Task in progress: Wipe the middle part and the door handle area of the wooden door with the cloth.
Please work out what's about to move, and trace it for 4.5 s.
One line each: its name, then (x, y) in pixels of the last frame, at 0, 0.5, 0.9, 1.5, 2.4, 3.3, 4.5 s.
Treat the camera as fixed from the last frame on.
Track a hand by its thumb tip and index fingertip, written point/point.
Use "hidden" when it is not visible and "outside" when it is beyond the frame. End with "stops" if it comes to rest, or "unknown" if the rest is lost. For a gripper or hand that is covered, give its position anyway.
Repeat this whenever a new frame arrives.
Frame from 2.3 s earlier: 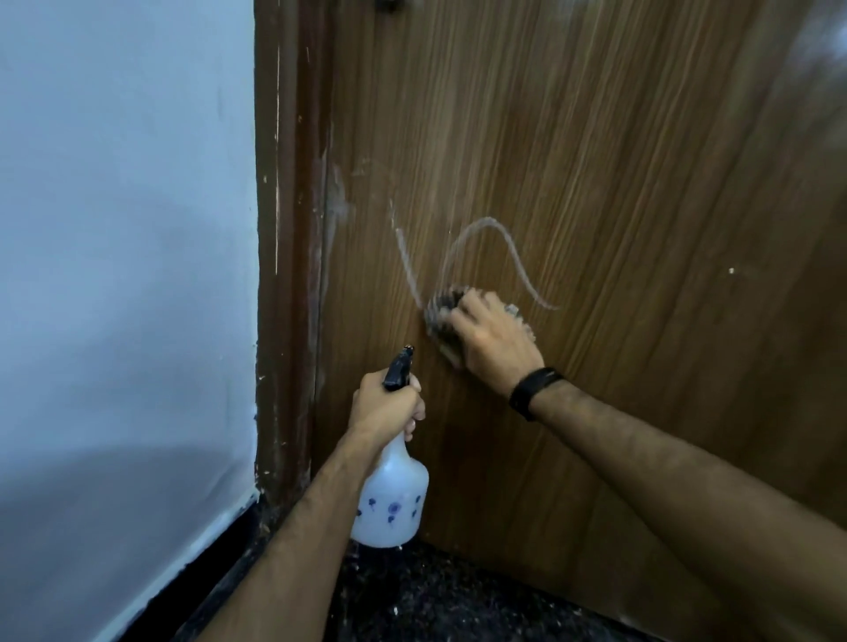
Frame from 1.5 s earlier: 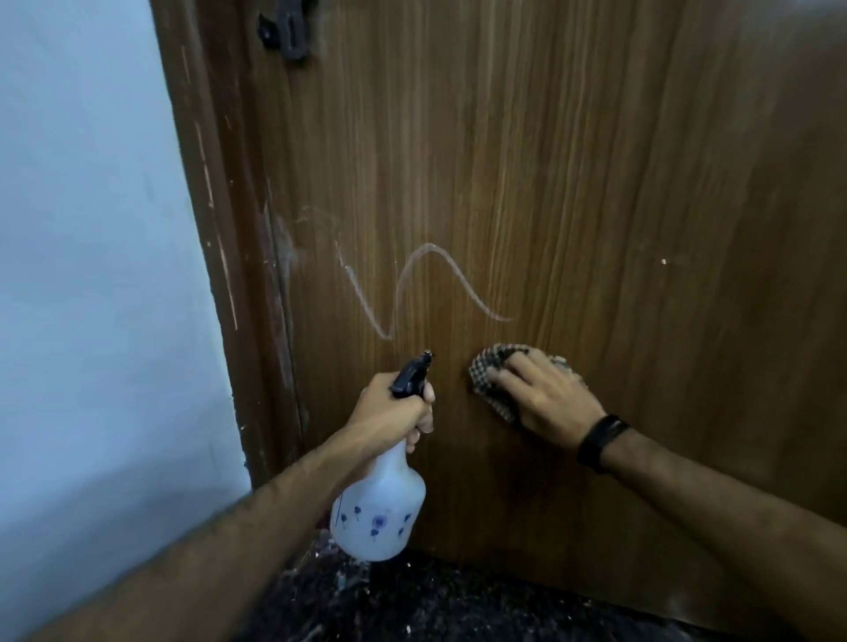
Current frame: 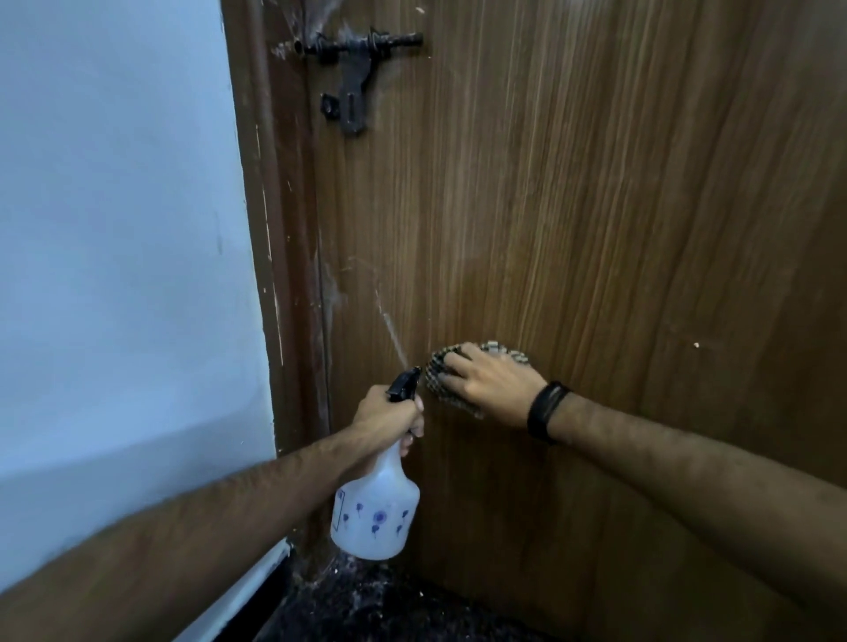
white spray bottle with black nozzle: (380, 490) (366, 489) (348, 462) (331, 454) (305, 426) (265, 522) (247, 544)
checkered cloth: (461, 368) (433, 312) (396, 287) (373, 282) (339, 251) (347, 378) (351, 442)
left hand: (414, 429)/(422, 417) (396, 426)/(403, 419) (369, 391)/(376, 386) (349, 382)/(354, 376) (315, 358)/(321, 353) (299, 447)/(306, 451) (294, 484)/(301, 477)
right hand: (461, 386)/(434, 364) (438, 337)/(421, 308) (403, 311)/(389, 289) (379, 301)/(362, 276) (348, 281)/(335, 250) (346, 402)/(333, 377) (346, 457)/(336, 437)

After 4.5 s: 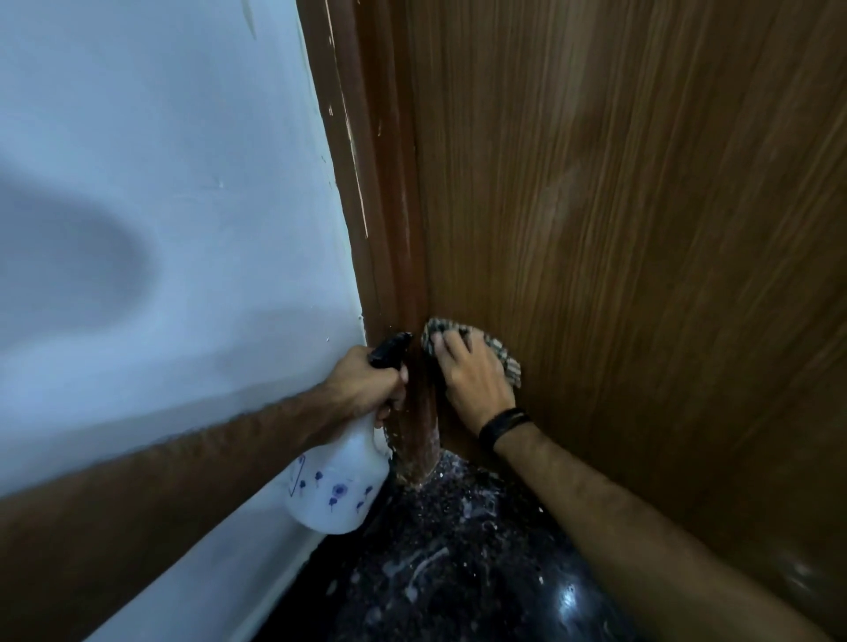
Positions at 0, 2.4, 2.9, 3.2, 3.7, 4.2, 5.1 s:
white spray bottle with black nozzle: (349, 457) hidden hidden hidden outside outside outside
checkered cloth: (461, 342) hidden hidden outside outside outside hidden

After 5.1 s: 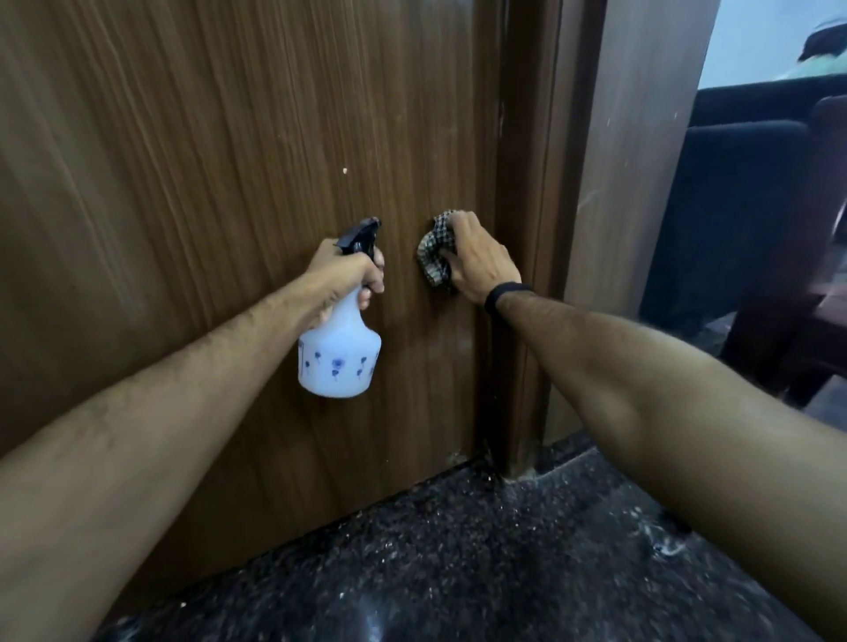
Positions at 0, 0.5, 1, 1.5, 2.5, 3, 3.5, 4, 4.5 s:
white spray bottle with black nozzle: (343, 327) (289, 343) (150, 312) outside outside outside outside outside hidden
checkered cloth: (439, 245) (349, 196) (195, 139) outside outside outside outside outside hidden
left hand: (376, 290)/(381, 269) (320, 293)/(324, 269) (172, 249)/(168, 215) outside outside outside outside outside unknown
right hand: (446, 252)/(448, 227) (356, 201)/(367, 177) (210, 156)/(199, 113) outside outside outside outside outside unknown

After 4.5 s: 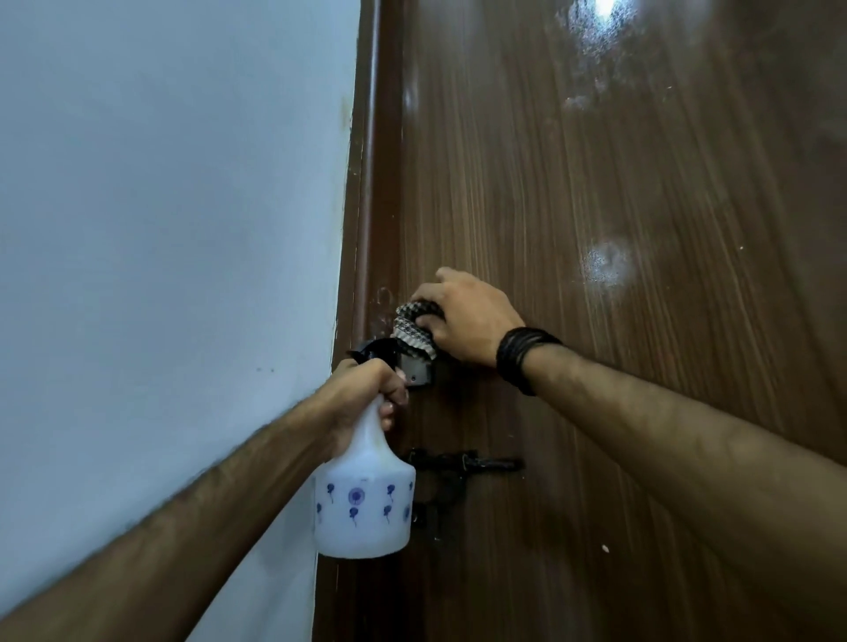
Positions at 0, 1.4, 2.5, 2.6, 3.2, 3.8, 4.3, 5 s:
white spray bottle with black nozzle: (367, 463) (347, 354) (328, 298) (340, 307) (346, 327) (341, 330) (376, 323) (368, 326)
checkered cloth: (417, 326) (382, 309) (468, 301) (473, 279) (442, 313) (449, 284) (442, 277) (405, 300)
left hand: (399, 405)/(396, 387) (369, 347)/(379, 331) (372, 306)/(386, 289) (391, 312)/(402, 293) (389, 327)/(402, 310) (388, 329)/(403, 313) (414, 325)/(420, 308) (397, 322)/(404, 309)
right hand: (417, 316)/(412, 302) (390, 308)/(393, 306) (470, 296)/(478, 298) (472, 276)/(486, 275) (452, 310)/(441, 318) (463, 270)/(446, 294) (442, 259)/(434, 295) (428, 298)/(398, 304)

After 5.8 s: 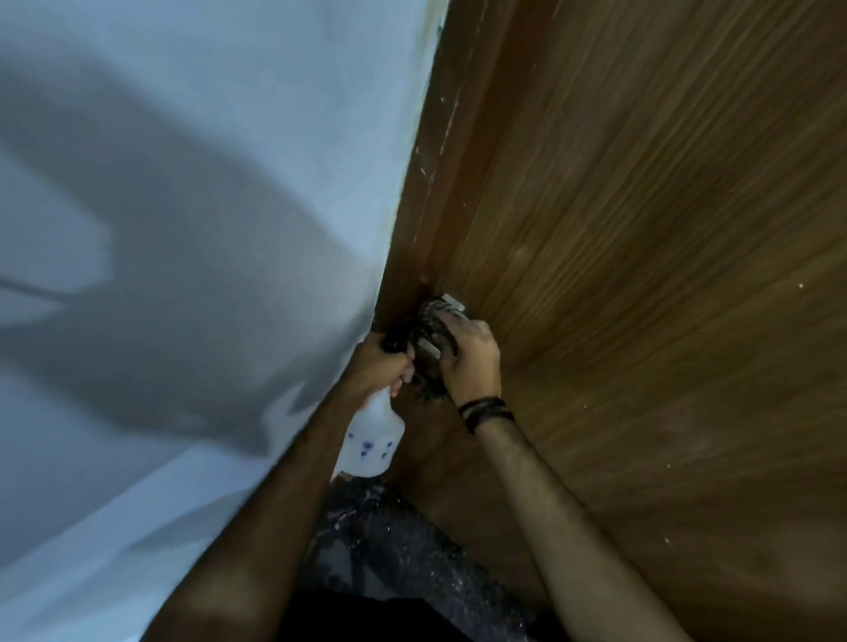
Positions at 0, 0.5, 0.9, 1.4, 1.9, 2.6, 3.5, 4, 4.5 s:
white spray bottle with black nozzle: (376, 418) (373, 419) (375, 426) (372, 432) (352, 423) (365, 413) (499, 506) (587, 621) outside
checkered cloth: (435, 322) (445, 336) (446, 336) (468, 425) (439, 374) (434, 328) (694, 452) (750, 582) (773, 624)
left hand: (406, 371)/(414, 367) (405, 377)/(417, 366) (411, 387)/(422, 374) (406, 395)/(419, 380) (388, 390)/(405, 379) (399, 377)/(412, 365) (544, 483)/(571, 473) (636, 599)/(663, 588) outside/(691, 638)
right hand: (449, 344)/(442, 316) (454, 346)/(450, 327) (454, 348)/(448, 329) (474, 423)/(484, 417) (442, 377)/(450, 364) (441, 353)/(440, 323) (689, 480)/(715, 463) (740, 585)/(768, 600) (762, 627)/outside

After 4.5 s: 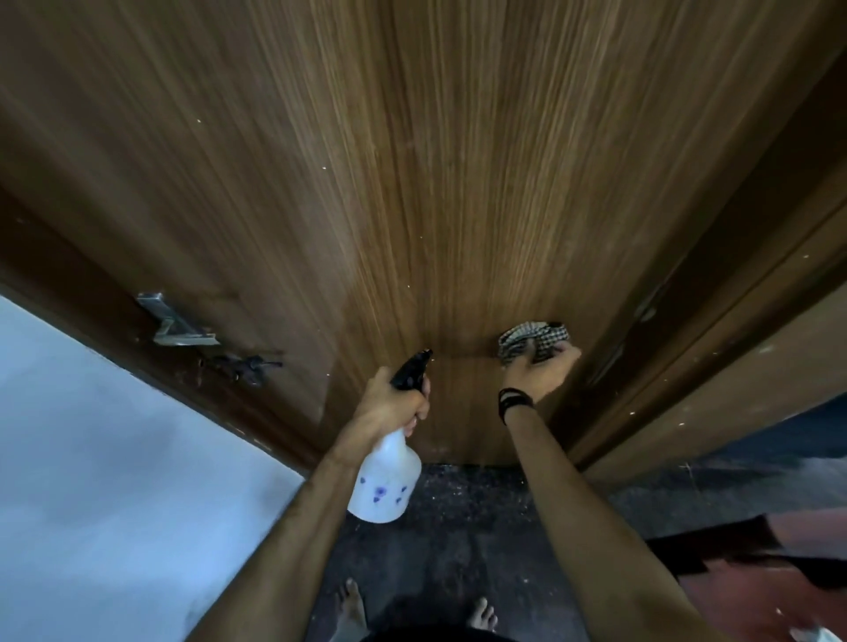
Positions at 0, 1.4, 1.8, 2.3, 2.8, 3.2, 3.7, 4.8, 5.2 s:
white spray bottle with black nozzle: (390, 454) (182, 312) (175, 331) (321, 414) (357, 414) (327, 334) (150, 160) hidden hidden
checkered cloth: (532, 340) (274, 138) (267, 202) (384, 295) (435, 336) (388, 160) outside hidden hidden
left hand: (418, 413)/(427, 394) (202, 251)/(198, 224) (202, 278)/(201, 247) (344, 378)/(353, 366) (379, 384)/(388, 367) (350, 296)/(362, 275) (172, 60)/(172, 11) unknown
right hand: (528, 348)/(546, 347) (298, 161)/(281, 124) (275, 227)/(255, 205) (393, 305)/(392, 292) (446, 354)/(445, 339) (400, 182)/(402, 155) outside unknown

